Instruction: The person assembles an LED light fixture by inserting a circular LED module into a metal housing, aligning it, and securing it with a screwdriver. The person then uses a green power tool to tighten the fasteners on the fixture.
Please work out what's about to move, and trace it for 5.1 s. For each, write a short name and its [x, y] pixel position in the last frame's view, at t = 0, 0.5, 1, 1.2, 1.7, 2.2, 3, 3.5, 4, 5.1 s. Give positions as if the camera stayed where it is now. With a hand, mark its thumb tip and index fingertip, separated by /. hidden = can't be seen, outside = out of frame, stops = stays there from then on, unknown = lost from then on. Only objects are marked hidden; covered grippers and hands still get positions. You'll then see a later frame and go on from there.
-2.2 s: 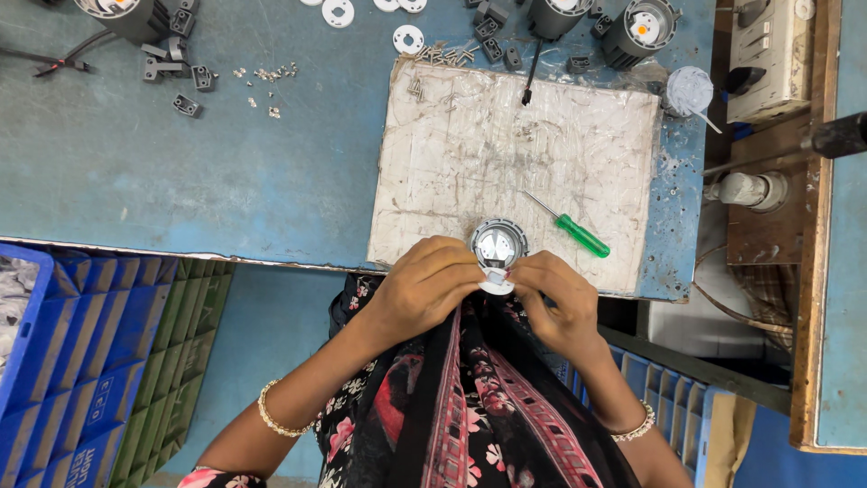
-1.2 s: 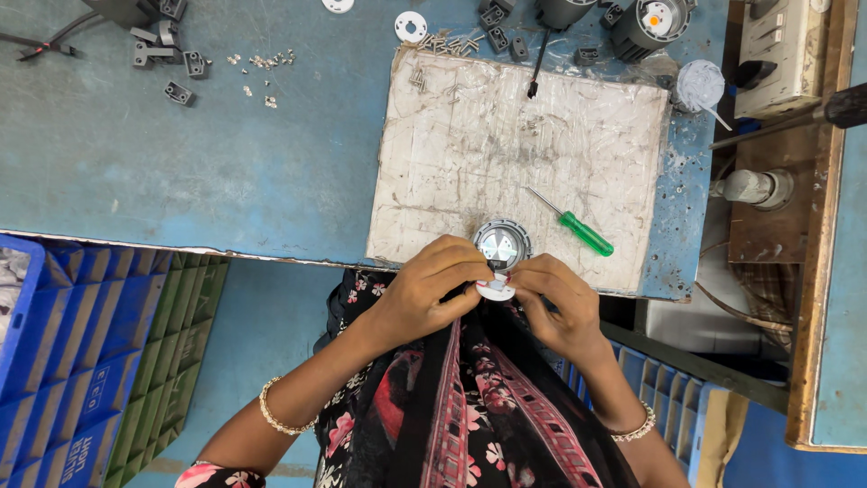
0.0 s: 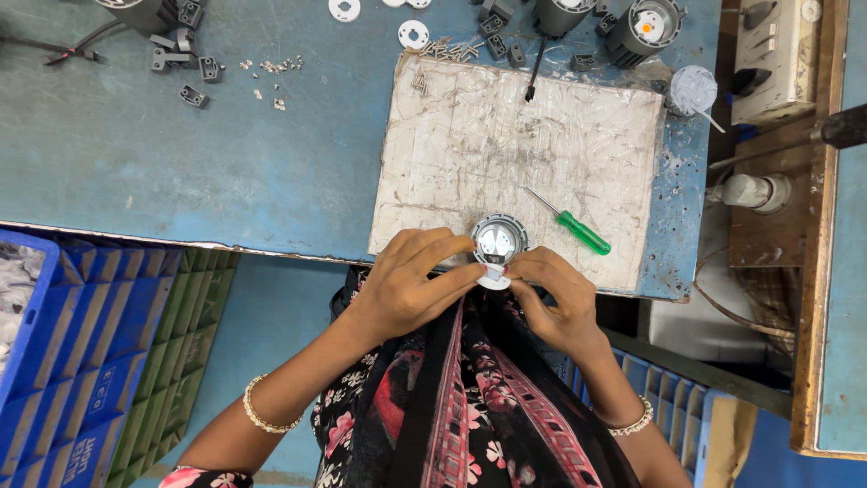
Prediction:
gray cylindrical metal light housing: [499, 237] [499, 237] [499, 237] [499, 237] [499, 237] [499, 237] [475, 241] [481, 238] [487, 234] [487, 244]
white circular LED module: [494, 277] [493, 275] [495, 263] [500, 267] [500, 255] [492, 242] [477, 242] [480, 244] stops
left hand: [473, 286]/[480, 267] [478, 292]/[480, 262] outside outside unknown
right hand: [511, 279]/[512, 271] [509, 277]/[510, 268] [517, 271]/[520, 262] [520, 274]/[523, 265] [518, 260]/[521, 249] [504, 252]/[506, 242] [501, 246]/[491, 241] [498, 243]/[493, 243] [507, 244]/[502, 242] [509, 252]/[508, 245]

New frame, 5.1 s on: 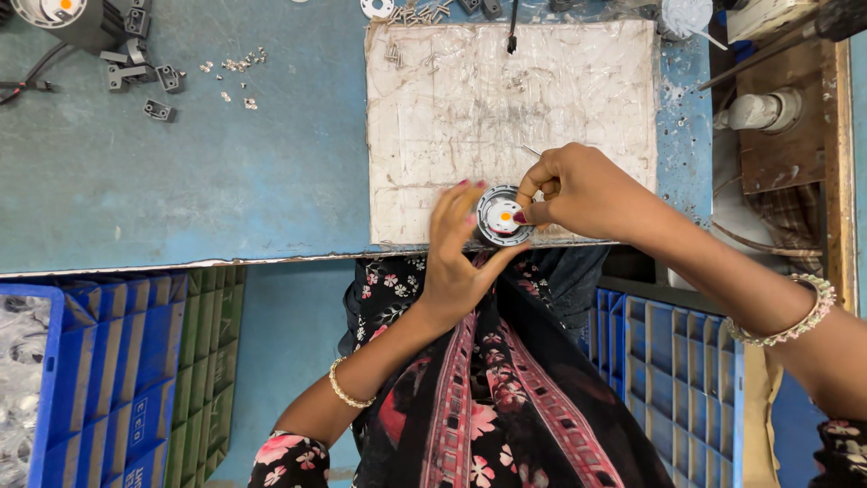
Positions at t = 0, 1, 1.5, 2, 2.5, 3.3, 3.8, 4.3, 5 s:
gray cylindrical metal light housing: [504, 216] [503, 210] [497, 212] [495, 213] [497, 214] [498, 231] [499, 242] [503, 236] [499, 228]
white circular LED module: [504, 216] [501, 212] [504, 217] [506, 216] [506, 215] [504, 227] [503, 235] [506, 230] [507, 224]
left hand: [519, 249]/[474, 217] [495, 247]/[505, 226] [486, 246]/[495, 236] [484, 246]/[490, 247] [486, 247]/[490, 247] [497, 259]/[500, 243] [496, 272]/[501, 255] [501, 267]/[506, 249] [499, 263]/[505, 239]
right hand: [528, 220]/[525, 213] [522, 210]/[520, 203] [525, 208]/[526, 208] [520, 211]/[523, 212] [586, 200]/[591, 208] [509, 258]/[494, 206] [513, 264]/[496, 212] [511, 261]/[495, 208] [531, 112]/[535, 101]

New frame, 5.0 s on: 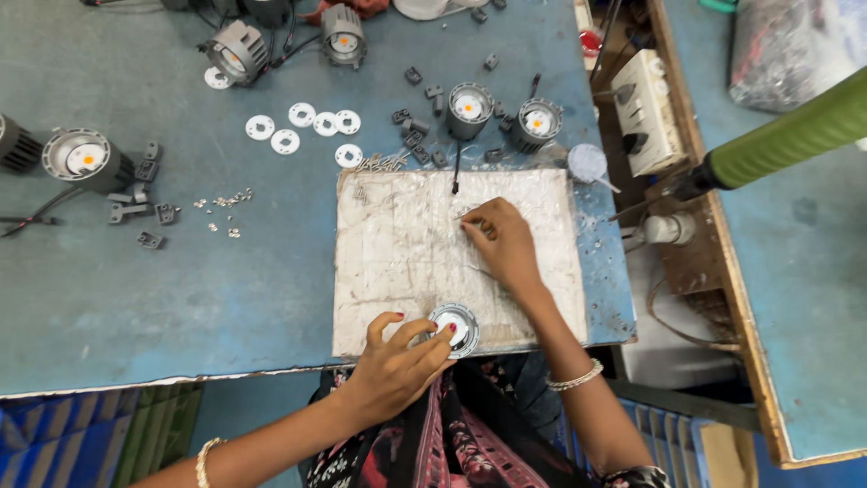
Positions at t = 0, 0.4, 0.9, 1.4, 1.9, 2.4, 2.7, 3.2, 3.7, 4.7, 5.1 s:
gray cylindrical metal light housing: [452, 329] [451, 324] [454, 323] [454, 325] [455, 324] [457, 325] [458, 325] [465, 323] stops
white circular LED module: [451, 328] [448, 321] [451, 317] [451, 319] [454, 317] [454, 318] [457, 317] [469, 315] stops
green electric power screwdriver: [779, 136] [779, 136] [779, 136] [838, 74] outside outside [866, 115] [751, 217] [660, 255] [625, 248] [616, 247]
left hand: [448, 366]/[449, 342] [447, 360]/[445, 336] [451, 360]/[451, 330] [453, 362]/[452, 328] [455, 362]/[453, 328] [457, 363]/[456, 326] [458, 362]/[458, 329] [464, 360]/[465, 335] stops
right hand: [466, 227]/[468, 219] [513, 225]/[512, 219] [594, 227]/[588, 218] [592, 223]/[586, 215] [637, 252]/[637, 246] [643, 276]/[637, 261] [809, 227]/[800, 174] outside/[797, 173] [822, 315]/[630, 225] [764, 320]/[595, 244] [722, 325]/[577, 234]

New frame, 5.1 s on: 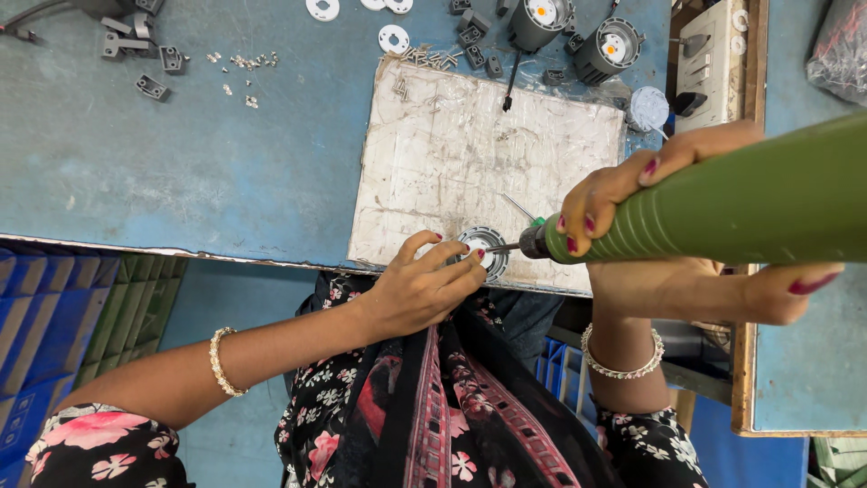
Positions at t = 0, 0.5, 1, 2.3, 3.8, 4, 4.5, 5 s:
green electric power screwdriver: [718, 203] [749, 187] [788, 244] [791, 246] [793, 269] [789, 266] [785, 255] [789, 254]
left hand: [462, 292]/[482, 271] [464, 290]/[484, 269] [465, 300]/[484, 224] [498, 140]/[496, 129] [491, 277]/[502, 228] [492, 279]/[505, 227] [476, 293]/[487, 202] [480, 287]/[493, 245]
right hand: [846, 305]/[670, 180] outside/[745, 156] outside/[823, 212] outside/[772, 243] outside/[834, 245] outside/[822, 241] outside/[809, 229] outside/[856, 225]

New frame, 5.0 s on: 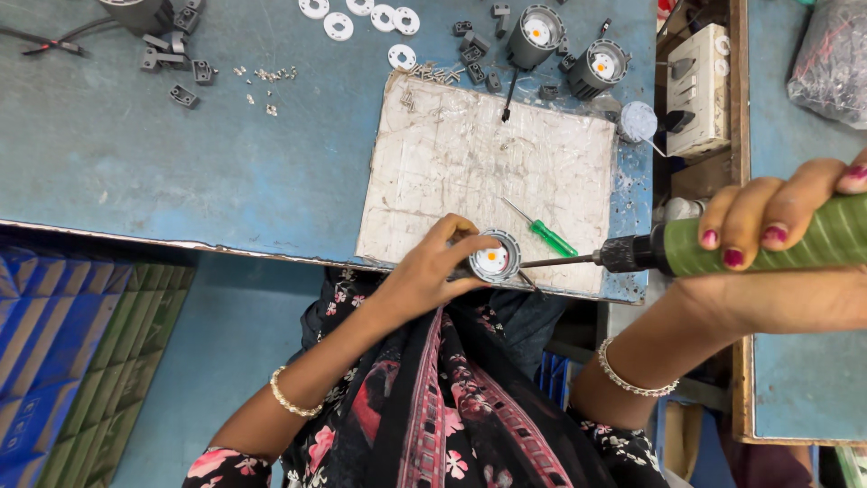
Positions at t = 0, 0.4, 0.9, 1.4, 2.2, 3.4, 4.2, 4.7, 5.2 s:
green electric power screwdriver: [772, 240] [758, 242] [743, 241] [760, 182] [794, 87] [794, 87] [794, 87] [814, 131] hidden
right hand: outside/[829, 207] outside/[821, 205] outside/[792, 210] outside/[813, 141] [527, 299]/[510, 252] [540, 285]/[511, 251] [547, 277]/[512, 247] [768, 219]/[764, 199] unknown

